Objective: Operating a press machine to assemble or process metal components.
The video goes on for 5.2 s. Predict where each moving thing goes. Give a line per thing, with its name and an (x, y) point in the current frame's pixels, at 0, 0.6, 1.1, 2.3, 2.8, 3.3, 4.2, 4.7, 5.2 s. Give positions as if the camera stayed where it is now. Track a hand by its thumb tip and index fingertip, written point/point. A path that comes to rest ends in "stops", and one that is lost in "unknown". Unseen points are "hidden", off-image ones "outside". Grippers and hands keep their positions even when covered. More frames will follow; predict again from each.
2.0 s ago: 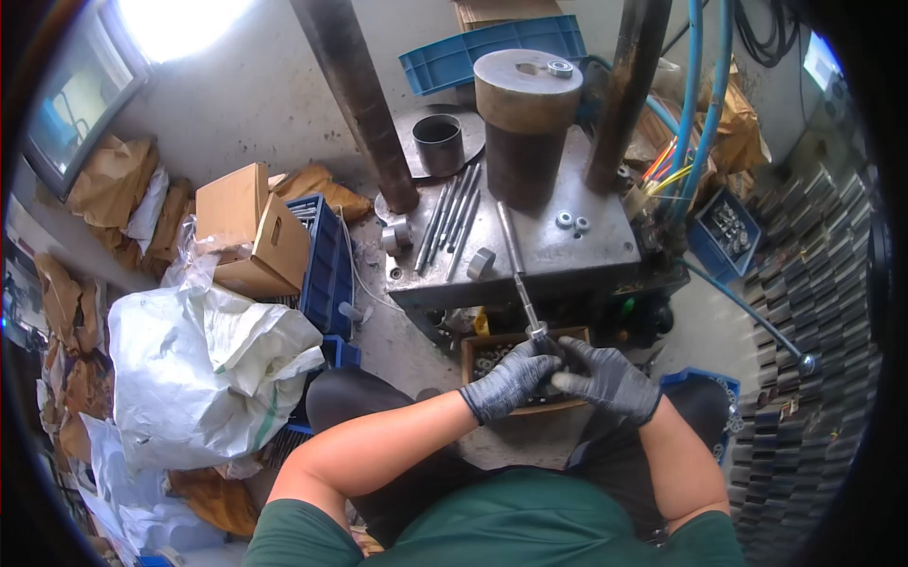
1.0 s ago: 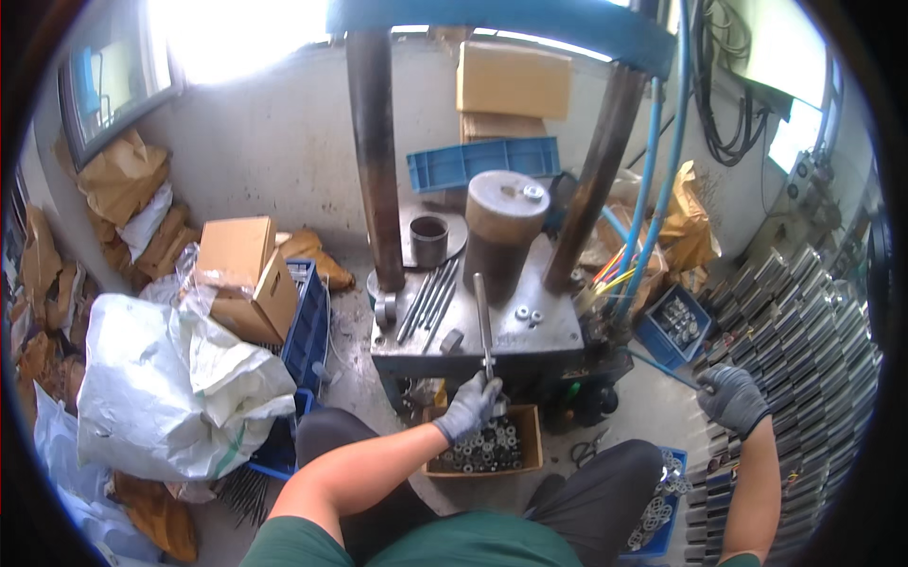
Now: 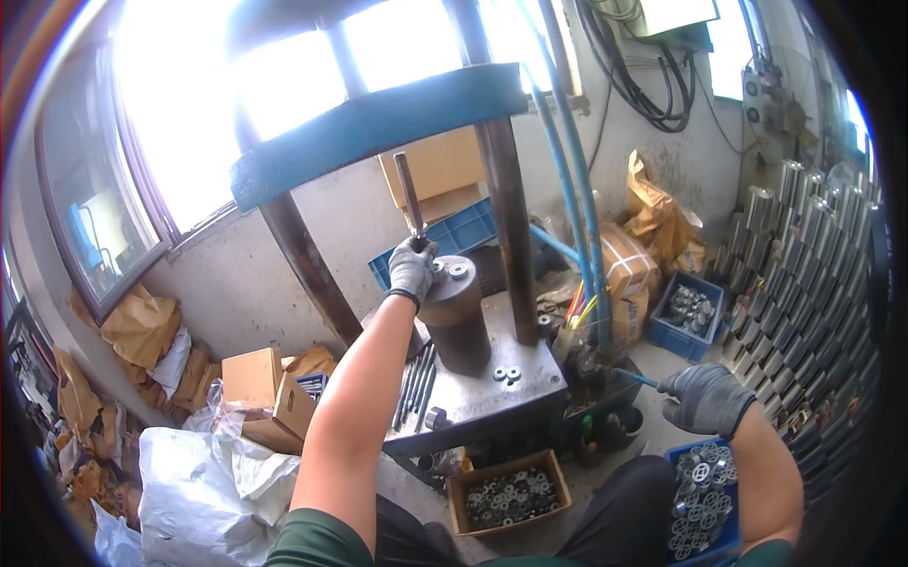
steel shaft with fitted hub and collar: (414, 215) (423, 218) (429, 216) (430, 221) stops
blue press lever with ball knob: (658, 386) (660, 396) (660, 412) (659, 392) (656, 362) (660, 408) (662, 402) (661, 404) (658, 364)
right hand: (668, 404)/(668, 390) (674, 441)/(673, 427) (675, 467)/(683, 462) (691, 397)/(686, 386) (689, 316)/(681, 297) (679, 469)/(678, 456) (680, 456)/(679, 445) (684, 453)/(680, 443) (685, 316)/(682, 305)

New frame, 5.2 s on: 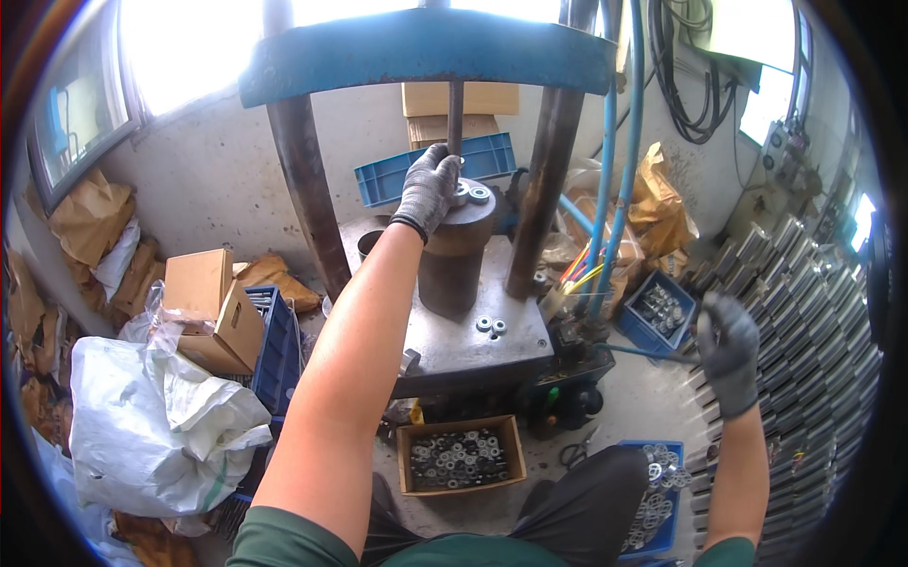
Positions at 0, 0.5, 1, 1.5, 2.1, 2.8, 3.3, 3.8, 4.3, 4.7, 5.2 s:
steel shaft with fitted hub and collar: (454, 137) (458, 138) (458, 138) (458, 138) (458, 138) (458, 138) (443, 139) (452, 136) (403, 148) (423, 137) (475, 119)
blue press lever with ball knob: (660, 356) (658, 315) (661, 323) (665, 337) (666, 384) (666, 384) (666, 384) (666, 384) (666, 384) (666, 384) (652, 374)
small metal washer: (482, 325) (482, 325) (482, 325) (486, 326) (499, 334) (521, 345) (512, 274) (470, 191) (471, 190) (480, 190) hidden
left hand: (459, 158)/(462, 156) (431, 155)/(432, 142) (485, 241)/(483, 211) (498, 358)/(487, 328) (492, 373)/(486, 355) (440, 188)/(427, 173) (463, 159)/(445, 165) (468, 156)/(453, 163) (429, 141)/(429, 148) (447, 137)/(446, 145) (490, 133)/(481, 140)
right hand: (703, 317)/(704, 305) (688, 233)/(689, 225) (696, 254)/(691, 228) (699, 282)/(698, 264) (611, 407)/(615, 390) (510, 356)/(516, 342) (499, 272)/(503, 259) (471, 197)/(469, 188) (470, 194)/(476, 180) (478, 200)/(486, 181) (659, 397)/(660, 383)

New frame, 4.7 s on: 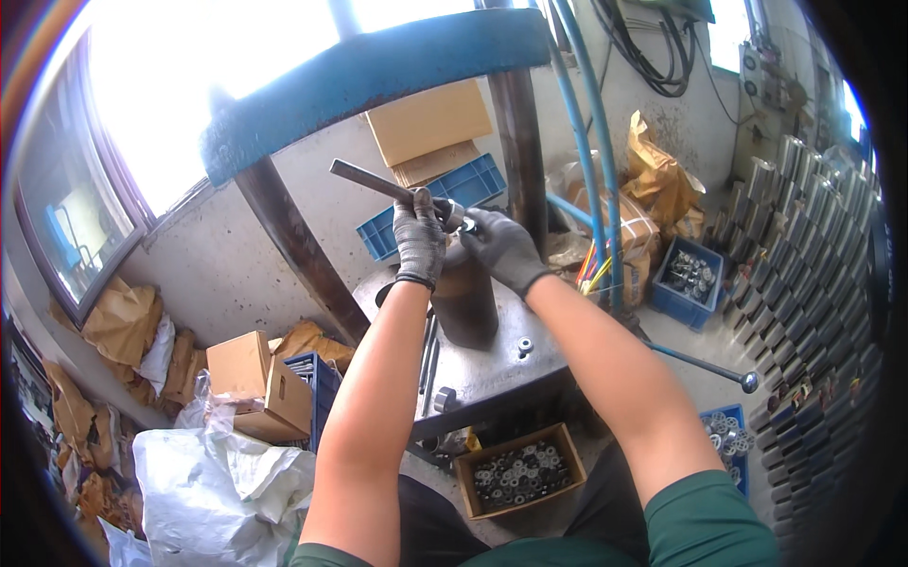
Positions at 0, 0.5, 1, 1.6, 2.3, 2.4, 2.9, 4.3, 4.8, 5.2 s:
steel shaft with fitted hub and collar: (399, 193) (442, 160) stops
blue press lever with ball knob: (695, 363) (677, 356) (684, 355) (679, 373) (680, 314) (678, 303) (678, 381) (681, 374) (691, 316) (675, 292)
left hand: (421, 185)/(424, 192) (461, 168)/(455, 177) (459, 164)/(454, 174) (461, 163)/(454, 173) (461, 166)/(454, 175) (463, 166)/(456, 176) (461, 166)/(453, 176) stops
right hand: (468, 235)/(472, 214) (684, 380)/(682, 366) (707, 379)/(705, 366) (703, 432)/(704, 425) (703, 251)/(702, 235) (696, 227)/(693, 211) (702, 447)/(700, 438) (705, 423)/(698, 411) (703, 247)/(702, 234) (678, 204)/(677, 198)

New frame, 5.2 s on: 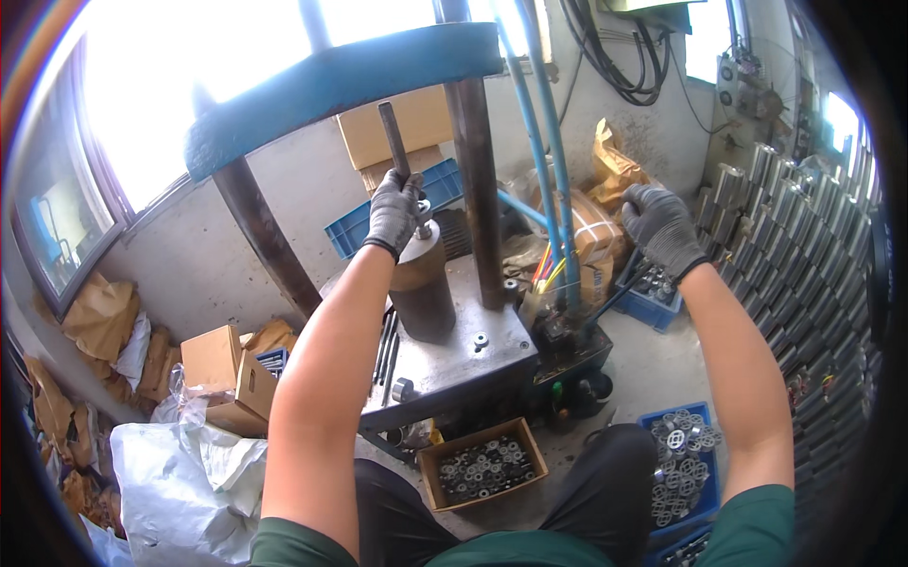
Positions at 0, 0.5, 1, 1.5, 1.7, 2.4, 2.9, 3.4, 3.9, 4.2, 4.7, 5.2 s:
steel shaft with fitted hub and collar: (403, 169) (476, 357) (490, 378) (481, 441) (487, 443) (719, 499) outside outside outside outside hidden hidden
blue press lever with ball knob: (627, 288) (634, 316) (635, 355) (646, 351) stops
left hand: (420, 174)/(418, 178) (480, 353)/(498, 368) (490, 370)/(498, 382) (499, 441)/(502, 439) (498, 459)/(507, 443) (483, 454)/(512, 444) (490, 473)/(496, 468) (485, 474)/(488, 466) (473, 475)/(471, 468) (480, 476)/(480, 467) (511, 483)/(513, 468) (426, 395)/(423, 382)
right hand: (629, 204)/(630, 199) (650, 261)/(650, 255) (653, 347)/(650, 330) (520, 437)/(511, 434) (512, 440)/(491, 453) (728, 501)/(726, 498) outside (714, 539)/(721, 534) (700, 538)/(713, 537) (699, 536)/(716, 534) (723, 500)/(727, 502) (541, 403)/(541, 395)

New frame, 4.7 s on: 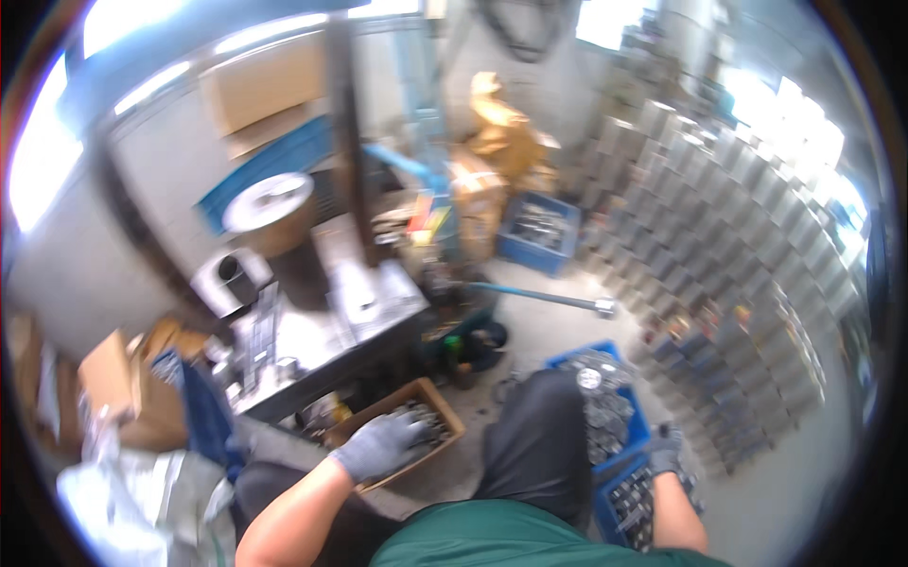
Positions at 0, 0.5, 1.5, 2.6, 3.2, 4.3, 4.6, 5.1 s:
plain steel shaft: (257, 346) (257, 346) (257, 346) (237, 327) (363, 353) (351, 352) stops
small metal washer: (365, 299) (365, 299) (370, 299) (366, 291) (347, 311) (341, 337) (341, 343) (347, 342)
left hand: (419, 450)/(416, 433) (304, 373)/(297, 359) (226, 346)/(214, 333) (273, 350)/(263, 339) (377, 392)/(362, 382) (368, 386)/(352, 377) stops
right hand: (645, 425)/(650, 426) (426, 360)/(424, 351) (365, 309)/(371, 296) (380, 289)/(375, 279) (361, 314)/(348, 302) (349, 328)/(337, 327) (353, 326)/(336, 327) (353, 329)/(344, 343)

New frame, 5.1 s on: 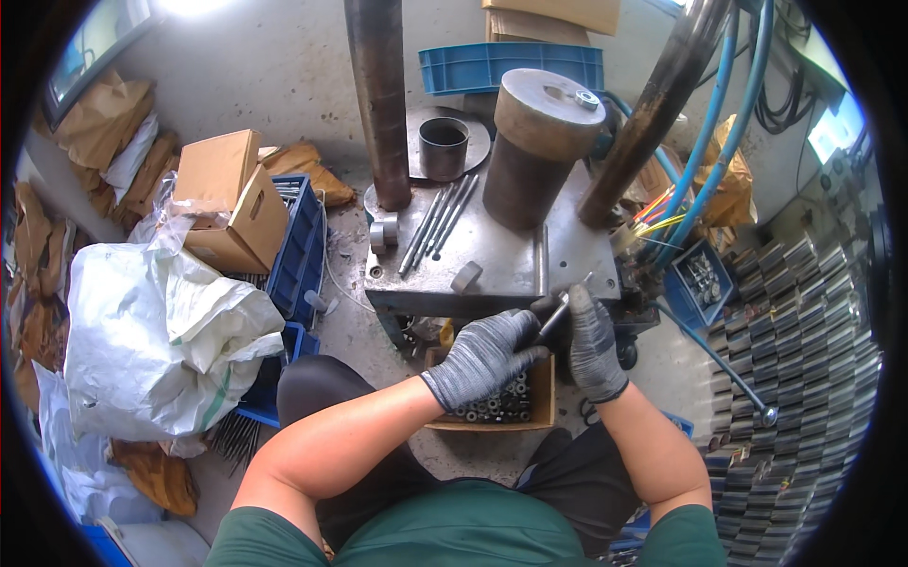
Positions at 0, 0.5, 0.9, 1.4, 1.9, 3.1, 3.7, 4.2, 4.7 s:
plain steel shaft: (559, 313) (561, 303) (636, 254) (630, 264) (624, 283) (580, 323) (546, 347) (539, 322) (536, 291)
round perforated metal hub: (467, 276) (467, 276) (469, 271) (495, 300) (520, 327) (533, 343) (529, 395) (536, 388) (526, 370)
small metal washer: (565, 298) hidden hidden hidden (632, 279) hidden hidden (537, 332) (529, 318)
left hand: (546, 353)/(531, 330) (541, 343)/(532, 319) (493, 285)/(482, 253) (480, 305)/(492, 284) (530, 355)/(532, 308) (542, 362)/(531, 324) (549, 383)/(552, 380) (548, 363)/(548, 368) (540, 359)/(545, 350)
right hand: (575, 288)/(549, 293) (558, 295)/(537, 293) (631, 245)/(624, 231) (624, 250)/(617, 249) (646, 266)/(623, 261) (572, 324)/(558, 306) (547, 340)/(557, 330) (722, 358)/(724, 351) (730, 383)/(731, 368)

